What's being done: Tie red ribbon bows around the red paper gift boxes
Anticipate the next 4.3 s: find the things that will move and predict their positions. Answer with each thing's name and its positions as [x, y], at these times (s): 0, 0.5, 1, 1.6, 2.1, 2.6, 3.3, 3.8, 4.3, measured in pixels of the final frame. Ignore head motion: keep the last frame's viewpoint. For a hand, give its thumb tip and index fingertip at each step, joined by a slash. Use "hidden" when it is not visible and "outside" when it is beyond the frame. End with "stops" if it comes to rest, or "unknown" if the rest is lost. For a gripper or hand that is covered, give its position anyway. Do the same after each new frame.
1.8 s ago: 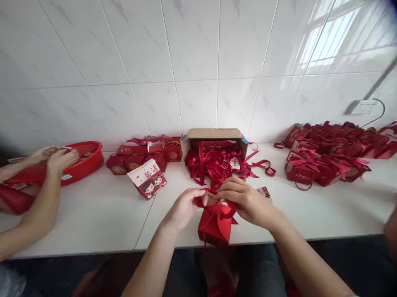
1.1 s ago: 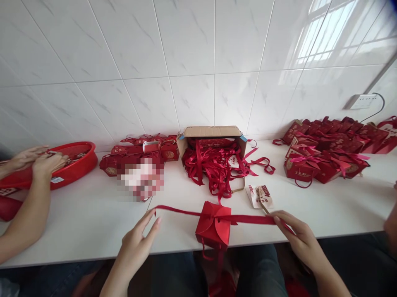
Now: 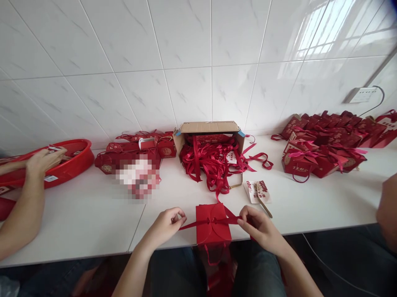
red gift box with petal top: [213, 225] [214, 223] [217, 227] [217, 225] [214, 225] [215, 224] [213, 226] [222, 233] [325, 177]
red satin ribbon: [213, 221] [216, 218] [218, 221] [218, 219] [214, 218] [215, 220] [213, 222] [220, 222] [330, 169]
left hand: [188, 216]/[185, 222] [211, 220]/[217, 216] [212, 227]/[227, 222] [214, 220]/[221, 223] [193, 217]/[196, 220] [198, 214]/[198, 226] [200, 216]/[193, 224] [208, 221]/[207, 209] [202, 215]/[201, 205]
right hand: [238, 219]/[244, 226] [222, 220]/[221, 227] [221, 230]/[221, 232] [216, 224]/[219, 228] [232, 220]/[232, 223] [229, 219]/[230, 224] [231, 216]/[236, 228] [236, 260]/[233, 205] [291, 198]/[311, 191]

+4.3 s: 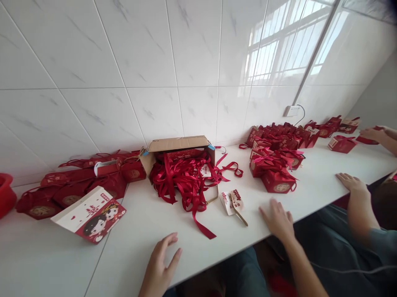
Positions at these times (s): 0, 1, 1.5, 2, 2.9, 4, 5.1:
cartoon couple gift box: [92, 216] [92, 216] [96, 214] [122, 218] [173, 251] [178, 240] [176, 242]
tan handle strap: [214, 198] [214, 198] [214, 198] [214, 198] [217, 197] outside [189, 286]
left hand: [178, 249]/[177, 236] [107, 232]/[39, 249] [86, 214]/[55, 212] [107, 216]/[98, 202] [163, 243]/[159, 241] [190, 273]/[199, 258] [178, 267]/[177, 256]
right hand: [262, 205]/[276, 194] [265, 212]/[269, 205] [265, 212]/[269, 205] [265, 211]/[268, 205] [211, 205]/[207, 206] [206, 271]/[203, 268] [195, 279]/[195, 274]

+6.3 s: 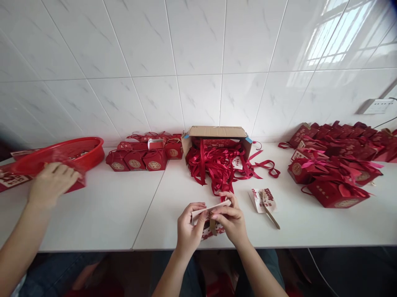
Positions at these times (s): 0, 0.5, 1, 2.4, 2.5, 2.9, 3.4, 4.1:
cartoon couple gift box: [211, 219] [211, 222] [213, 224] [223, 235] [224, 233] [226, 233] [221, 234] [219, 233]
tan handle strap: [213, 225] [214, 228] [216, 232] [201, 238] [204, 238] [204, 234] [202, 231] [202, 241]
left hand: [205, 210]/[205, 209] [205, 213]/[206, 212] [206, 220]/[209, 221] [199, 227]/[200, 222] [202, 230]/[212, 228] [208, 230]/[217, 231] [205, 227]/[215, 231] [207, 242]/[217, 242]
right hand: [213, 214]/[213, 213] [215, 216]/[214, 216] [214, 218]/[220, 208] [218, 245]/[229, 240] [219, 245]/[230, 240] [217, 248]/[227, 240] [216, 248]/[225, 240] [218, 249]/[229, 244]

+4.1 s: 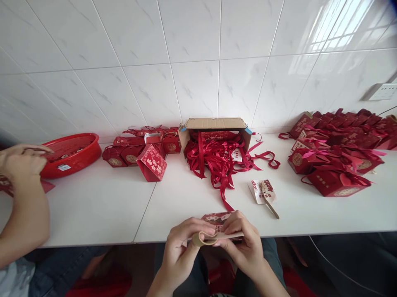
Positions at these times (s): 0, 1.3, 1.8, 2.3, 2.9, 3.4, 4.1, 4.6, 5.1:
cartoon couple gift box: [217, 228] [217, 229] [246, 211] [296, 154] [290, 155] stops
tan handle strap: [197, 239] [204, 257] [247, 182] [307, 138] [297, 137] stops
tan handle strap: [269, 205] [269, 205] [269, 205] [269, 205] [269, 205] [269, 205] [267, 202] [234, 187] [234, 187]
red floral gift box: [151, 163] [151, 163] [151, 163] [151, 163] [150, 162] [204, 213] stops
left hand: [205, 236]/[215, 236] [206, 252]/[194, 220] [189, 231]/[184, 203] [174, 219]/[171, 206] [153, 162]/[141, 163] [197, 216]/[194, 208] [200, 216]/[197, 210] stops
right hand: [217, 242]/[228, 237] [220, 244]/[226, 243] [256, 190]/[257, 191] [291, 165]/[292, 160] [273, 213]/[276, 204] [266, 208]/[265, 202] [276, 213]/[274, 214] [247, 184]/[245, 190] [232, 164]/[231, 162]

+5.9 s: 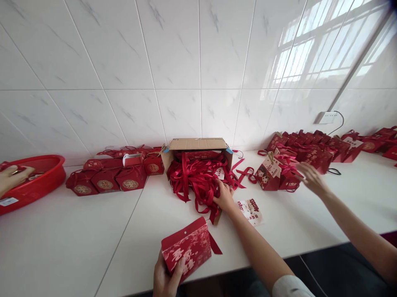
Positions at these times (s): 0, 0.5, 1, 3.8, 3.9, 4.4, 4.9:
red floral gift box: [187, 249] [187, 248] [186, 246] [195, 229] [195, 229] [199, 237] [203, 256]
dark red handle strap: hidden hidden hidden hidden hidden outside [184, 273]
left hand: [183, 255]/[178, 246] [183, 254]/[179, 246] [182, 255]/[178, 246] [195, 288]/[198, 281] [184, 267]/[180, 255] [198, 231]/[189, 214] [208, 249]/[206, 249]
right hand: [212, 195]/[214, 179] [218, 189]/[213, 182] [215, 185]/[217, 180] outside outside [221, 285]/[219, 289] [208, 254]/[206, 255]

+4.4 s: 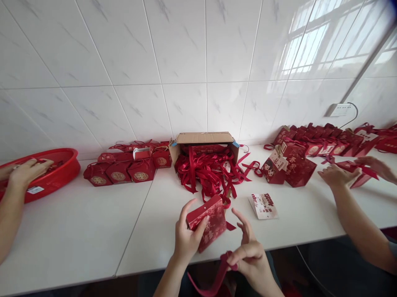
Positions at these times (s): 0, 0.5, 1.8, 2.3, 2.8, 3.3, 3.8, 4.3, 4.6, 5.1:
red floral gift box: [207, 222] [212, 237] [219, 252] [217, 253] [217, 254] [215, 252] [214, 253] [213, 252] [212, 260] [216, 251]
dark red handle strap: [211, 289] [195, 252] [204, 267] [204, 267] [207, 280] [208, 286] [206, 289] [207, 282] [207, 275] [214, 237]
left hand: [206, 217]/[197, 203] [216, 233]/[214, 233] [206, 260]/[211, 250] [207, 260]/[213, 250] [211, 275]/[218, 274] [209, 281]/[214, 269] [208, 279]/[211, 277] [208, 274]/[207, 267] [208, 269]/[210, 263] [207, 256]/[199, 229]
right hand: [229, 263]/[227, 267] [216, 236]/[215, 237] [214, 272]/[227, 265] [213, 275]/[226, 267] [214, 274]/[223, 267] [216, 277]/[222, 267] [213, 278]/[210, 263] [212, 272]/[213, 266] [210, 266]/[211, 262] [225, 262]/[225, 242]

